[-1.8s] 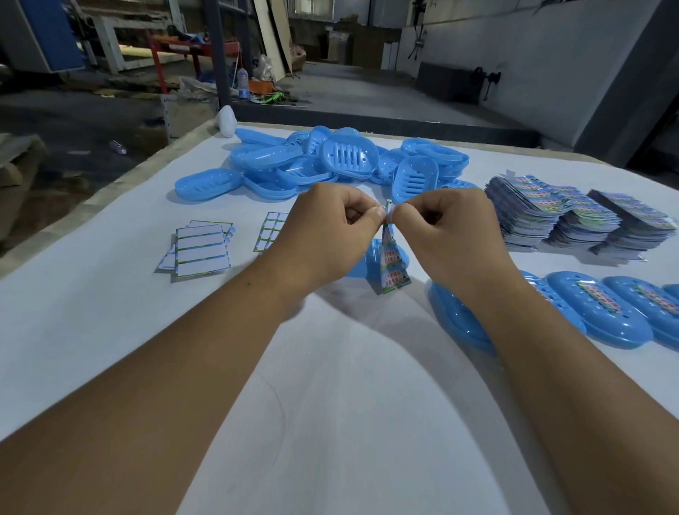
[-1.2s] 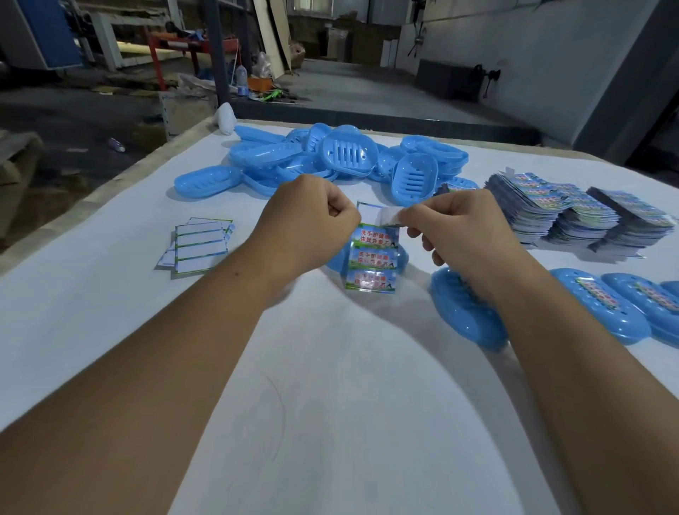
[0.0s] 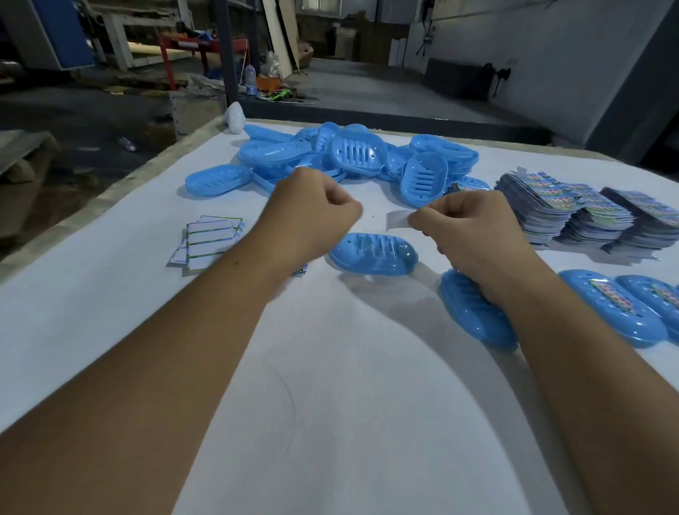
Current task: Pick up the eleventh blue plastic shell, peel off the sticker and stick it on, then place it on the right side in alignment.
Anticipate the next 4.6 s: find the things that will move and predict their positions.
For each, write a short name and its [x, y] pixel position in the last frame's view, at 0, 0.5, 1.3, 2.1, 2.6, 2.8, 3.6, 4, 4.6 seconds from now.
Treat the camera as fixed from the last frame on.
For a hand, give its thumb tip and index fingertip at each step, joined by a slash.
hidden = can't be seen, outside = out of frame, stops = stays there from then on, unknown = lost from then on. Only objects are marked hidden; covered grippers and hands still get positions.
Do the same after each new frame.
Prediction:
colorful sticker: [400, 219] [402, 220] [390, 219] [376, 240] [376, 241] [376, 241] [378, 244] [377, 243] [394, 246]
left hand: [354, 204]/[352, 217] [399, 214]/[401, 227] [372, 210]/[367, 228] [370, 232]/[348, 246] [367, 231]/[345, 247] [366, 234]/[342, 249] [376, 233]/[348, 241] [376, 231]/[345, 223] [353, 200]/[340, 201]
right hand: [412, 213]/[418, 224] [405, 211]/[408, 224] [404, 211]/[415, 227] [378, 233]/[404, 250] [377, 234]/[405, 250] [376, 236]/[402, 251] [378, 235]/[409, 248] [372, 235]/[400, 221] [361, 253]/[359, 214]

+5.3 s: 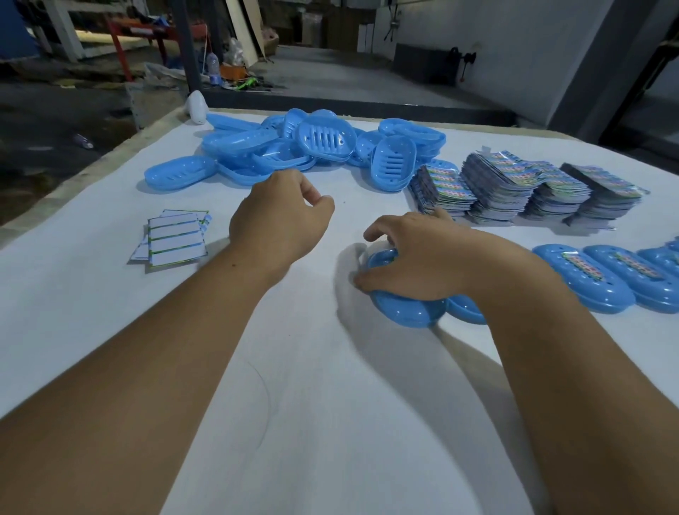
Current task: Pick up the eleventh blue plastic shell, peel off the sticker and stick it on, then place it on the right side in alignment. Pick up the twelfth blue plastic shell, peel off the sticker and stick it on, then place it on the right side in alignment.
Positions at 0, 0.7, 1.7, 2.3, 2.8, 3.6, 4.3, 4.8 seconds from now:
blue plastic shell: [405, 297] [456, 293] [448, 292] stops
blue plastic shell: [393, 162] [393, 162] [408, 151] [385, 131] [373, 196] [350, 226] [358, 232] [358, 232]
sticker sheet: [240, 225] [240, 225] [240, 225] [240, 225] [240, 225] [264, 245] [267, 218] [313, 198]
colorful sticker: hidden hidden hidden hidden hidden [268, 238] [262, 224] [313, 185]
colorful sticker: hidden hidden hidden hidden hidden [263, 247] [262, 237] [310, 206]
left hand: [328, 192]/[313, 197] [325, 196]/[312, 204] [415, 177]/[400, 175] [352, 131]/[356, 143] [315, 168]/[330, 180] [288, 223]/[243, 209] [241, 210]/[227, 188] [301, 154]/[301, 160]
right hand: [351, 277]/[363, 236] [392, 279]/[385, 227] [394, 225]/[399, 235] [421, 195]/[405, 186] [367, 230]/[376, 170] [358, 242]/[376, 199] [356, 226]/[367, 190] [358, 188]/[367, 177]

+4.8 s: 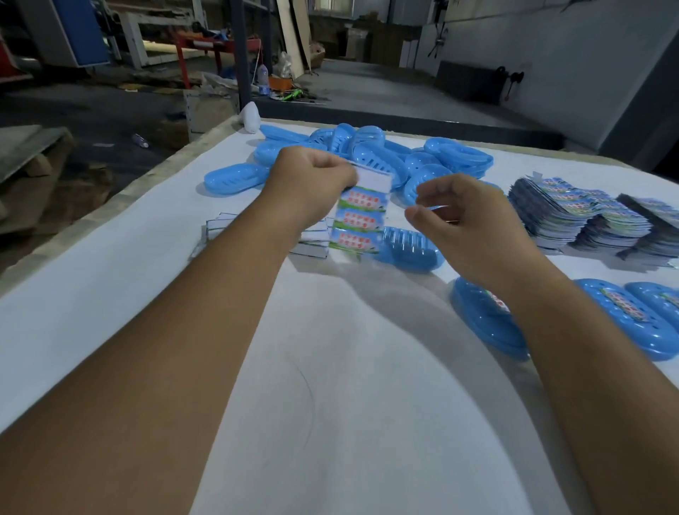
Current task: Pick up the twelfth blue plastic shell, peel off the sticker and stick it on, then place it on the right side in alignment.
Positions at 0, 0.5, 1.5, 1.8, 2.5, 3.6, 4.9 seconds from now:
sticker sheet: [360, 211] [399, 221] [421, 215] [422, 217] [387, 218] [311, 239] [311, 239]
colorful sticker: [363, 200] [399, 209] [413, 213] [418, 213] [415, 213] [413, 226] [415, 223]
colorful sticker: [359, 220] [397, 231] [412, 232] [414, 233] [381, 226] hidden hidden
left hand: [355, 170]/[354, 176] [390, 183]/[381, 179] [403, 197]/[410, 210] [404, 198]/[409, 212] [361, 195]/[356, 209] [400, 215]/[394, 225] [408, 207]/[393, 222]
right hand: [408, 206]/[417, 196] [421, 202]/[452, 199] [412, 200]/[415, 217] [422, 203]/[420, 219] [437, 212]/[445, 230] [421, 226]/[463, 247] [428, 212]/[447, 237]

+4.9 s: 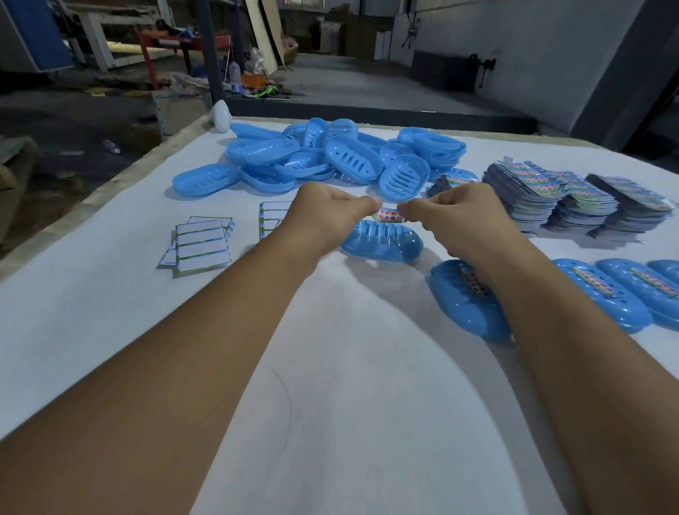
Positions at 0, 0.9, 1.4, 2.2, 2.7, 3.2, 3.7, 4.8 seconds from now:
blue plastic shell: [382, 241] [382, 241] [387, 247] [378, 243] [394, 218] [398, 288] [422, 303] [458, 294]
colorful sticker: [388, 214] [380, 229] [383, 231] [373, 229] [402, 216] [396, 256] [424, 288] [472, 274]
left hand: [380, 200]/[367, 215] [375, 220]/[357, 232] [371, 222]/[355, 231] [365, 195]/[346, 204] [358, 191]/[344, 195] [357, 191]/[342, 193] [360, 191]/[346, 195] [361, 208]/[350, 215]
right hand: [400, 203]/[421, 227] [384, 226]/[419, 230] [383, 229]/[416, 233] [371, 228]/[384, 207] [374, 225]/[395, 192] [355, 267]/[386, 244] [373, 307]/[404, 254] [386, 223]/[417, 224]

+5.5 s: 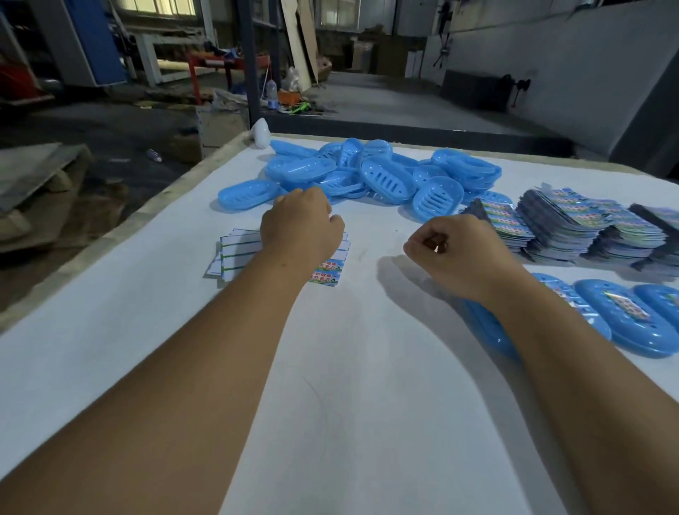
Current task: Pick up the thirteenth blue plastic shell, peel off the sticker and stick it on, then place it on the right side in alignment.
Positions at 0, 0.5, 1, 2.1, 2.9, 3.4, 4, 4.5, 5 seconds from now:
blue plastic shell: [300, 169] [306, 164] [347, 166] [402, 261] [406, 266] stops
sticker sheet: [332, 261] [332, 261] [332, 261] [338, 264] [372, 228] [420, 222] [433, 226] [438, 229] [404, 228]
colorful sticker: [330, 265] [330, 265] [330, 265] hidden [356, 234] [401, 226] [412, 228] stops
left hand: [331, 210]/[319, 203] [335, 192]/[327, 187] [335, 151]/[327, 151] [348, 250]/[315, 233] [365, 192]/[357, 186] [389, 184]/[384, 190] [399, 213]/[388, 195] [403, 216]/[389, 200] [370, 210]/[357, 200]
right hand: [410, 244]/[412, 254] [410, 244]/[413, 255] [427, 222]/[428, 236] [397, 272]/[407, 239] [408, 234]/[413, 237] [415, 220]/[415, 216] [414, 219]/[427, 230] [414, 218]/[413, 233] [424, 215]/[427, 235]

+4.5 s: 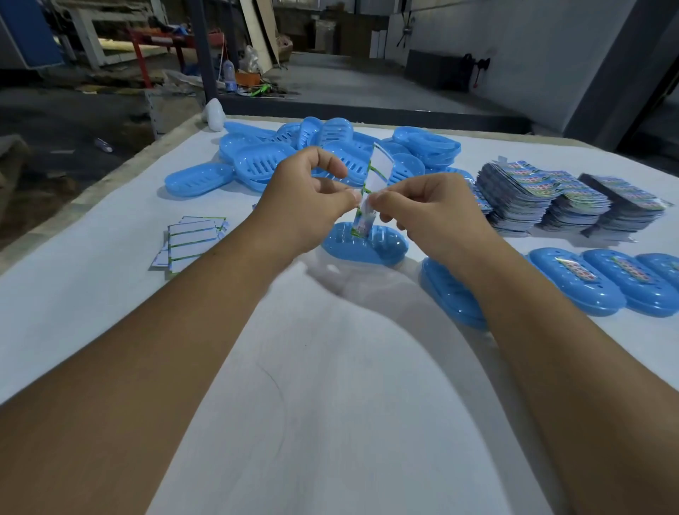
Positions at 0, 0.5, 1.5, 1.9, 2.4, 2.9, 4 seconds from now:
sticker sheet: [372, 192] [348, 197] [294, 241] hidden hidden hidden hidden
colorful sticker: [367, 205] [370, 201] [381, 210] [377, 211] [371, 201] [361, 203] [366, 227]
left hand: [361, 192]/[344, 176] [327, 188]/[312, 178] [286, 209]/[278, 208] [366, 207]/[364, 224] [374, 193]/[368, 215] [357, 197]/[349, 216] [360, 212]/[333, 234]
right hand: [371, 194]/[372, 210] [382, 191]/[386, 211] [388, 199]/[391, 218] [380, 202]/[383, 216] [369, 197]/[374, 221] [375, 205]/[359, 209] [372, 218]/[403, 237]

